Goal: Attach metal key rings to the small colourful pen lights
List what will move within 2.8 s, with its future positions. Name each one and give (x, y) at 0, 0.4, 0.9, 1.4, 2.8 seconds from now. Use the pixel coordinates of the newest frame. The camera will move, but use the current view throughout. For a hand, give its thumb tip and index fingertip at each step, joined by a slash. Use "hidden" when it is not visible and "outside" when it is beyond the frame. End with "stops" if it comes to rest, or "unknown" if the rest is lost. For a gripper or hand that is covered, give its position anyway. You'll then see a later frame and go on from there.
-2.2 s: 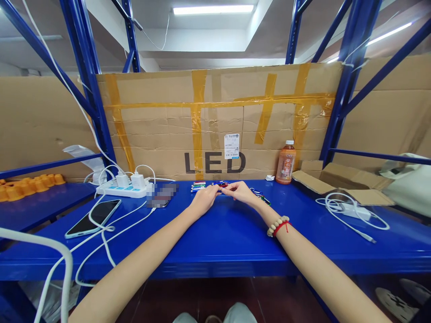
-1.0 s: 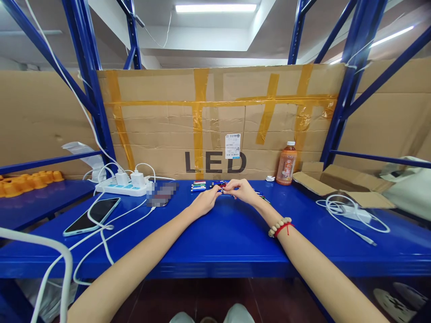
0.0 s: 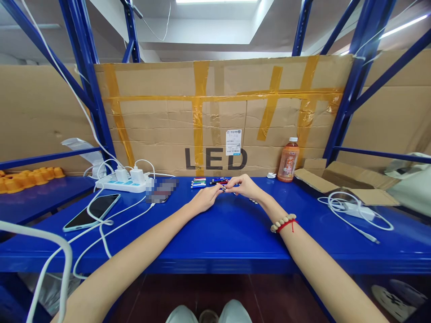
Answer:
metal key ring with clasp: (224, 189) (226, 190) (230, 214) (230, 214) hidden
right hand: (225, 192)/(227, 191) (225, 194)/(229, 192) (222, 197)/(224, 197) (220, 208)/(221, 208) (223, 202)/(222, 194)

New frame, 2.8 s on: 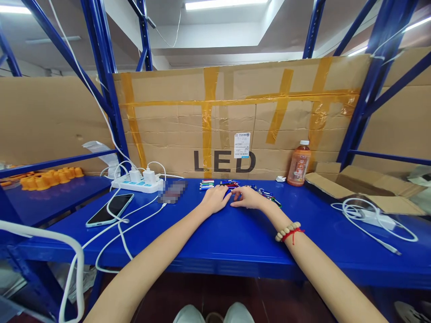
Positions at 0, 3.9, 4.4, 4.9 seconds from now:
right hand: (232, 205)/(230, 197) (250, 180)/(246, 183) (249, 181)/(246, 184) (239, 194)/(238, 193)

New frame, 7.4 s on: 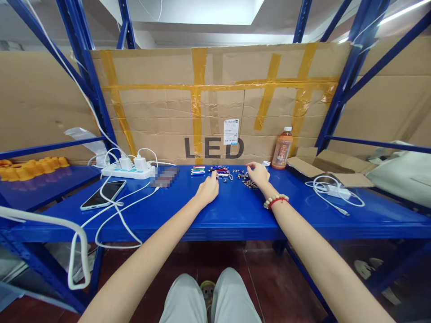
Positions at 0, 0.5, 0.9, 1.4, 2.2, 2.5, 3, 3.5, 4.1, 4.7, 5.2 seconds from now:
blue pen light: (217, 177) (224, 174) (224, 173) (224, 173) (223, 173) (223, 172) (221, 172) (198, 172) stops
metal key ring with clasp: hidden hidden (239, 179) (237, 180) (226, 171) (226, 172) (224, 176) hidden hidden hidden hidden
left hand: (218, 181)/(218, 177) (226, 178)/(226, 176) (225, 174)/(224, 170) (227, 176)/(225, 173) (226, 176)/(225, 173) (226, 177)/(226, 175) (224, 175)/(223, 172) (214, 172)/(211, 171) (216, 171)/(213, 171) (221, 171)/(222, 169) (223, 170)/(220, 171)
right hand: (249, 167)/(246, 166) (238, 179)/(242, 177) (242, 182)/(241, 180) (238, 181)/(240, 180) (226, 170)/(224, 169) (225, 171)/(224, 172) (226, 180)/(223, 176) (226, 184)/(223, 183) (224, 186)/(227, 185) stops

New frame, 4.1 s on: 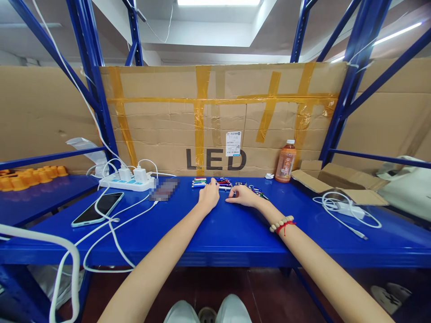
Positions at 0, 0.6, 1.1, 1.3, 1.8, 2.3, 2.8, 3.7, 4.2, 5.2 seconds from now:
left hand: (219, 185)/(215, 184) (223, 185)/(225, 182) (226, 183)/(222, 185) (228, 185)/(226, 187) (221, 183)/(217, 185) (220, 183)/(217, 185) (222, 183)/(218, 185) (230, 189)/(230, 186) (230, 189)/(232, 184) (231, 193)/(233, 192)
right hand: (227, 200)/(230, 199) (231, 200)/(230, 198) (229, 200)/(232, 199) (228, 194)/(233, 194) (235, 184)/(235, 183) (225, 196)/(225, 196) (230, 188)/(230, 189) (231, 186)/(230, 184) (232, 187)/(231, 184) (233, 192)/(235, 191)

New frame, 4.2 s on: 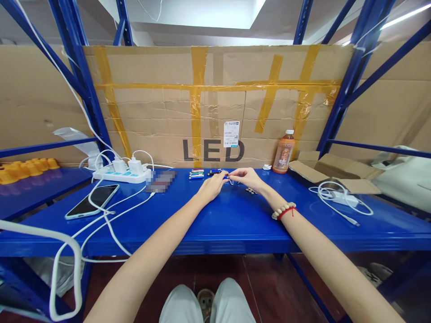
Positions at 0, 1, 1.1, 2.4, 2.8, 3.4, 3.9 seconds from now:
blue pen light: (225, 177) (226, 180) (226, 181) (223, 177) (222, 177) (216, 174) (216, 176)
left hand: (228, 180)/(229, 175) (228, 184)/(231, 182) (228, 185)/(230, 184) (226, 180)/(227, 177) (224, 177)/(224, 178) (219, 174)/(216, 176) (222, 175)/(217, 177)
right hand: (230, 178)/(229, 175) (231, 183)/(232, 182) (231, 184)/(232, 182) (227, 176)/(227, 179) (234, 170)/(231, 168) (256, 180)/(253, 178) (254, 183)/(254, 182)

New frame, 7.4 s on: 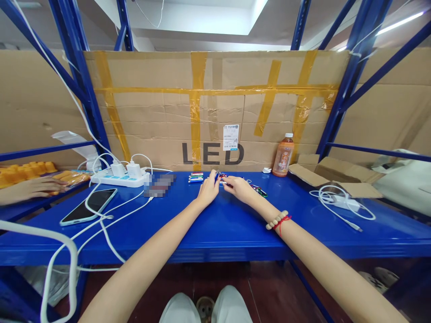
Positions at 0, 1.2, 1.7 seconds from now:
blue pen light: (217, 177) (219, 179) (221, 186)
metal key ring with clasp: (222, 180) (226, 179) (232, 186)
left hand: (220, 178)/(218, 179) (220, 180)/(222, 178) (213, 188)/(217, 187)
right hand: (223, 185)/(222, 185) (227, 179)/(223, 176) (237, 185)/(233, 185)

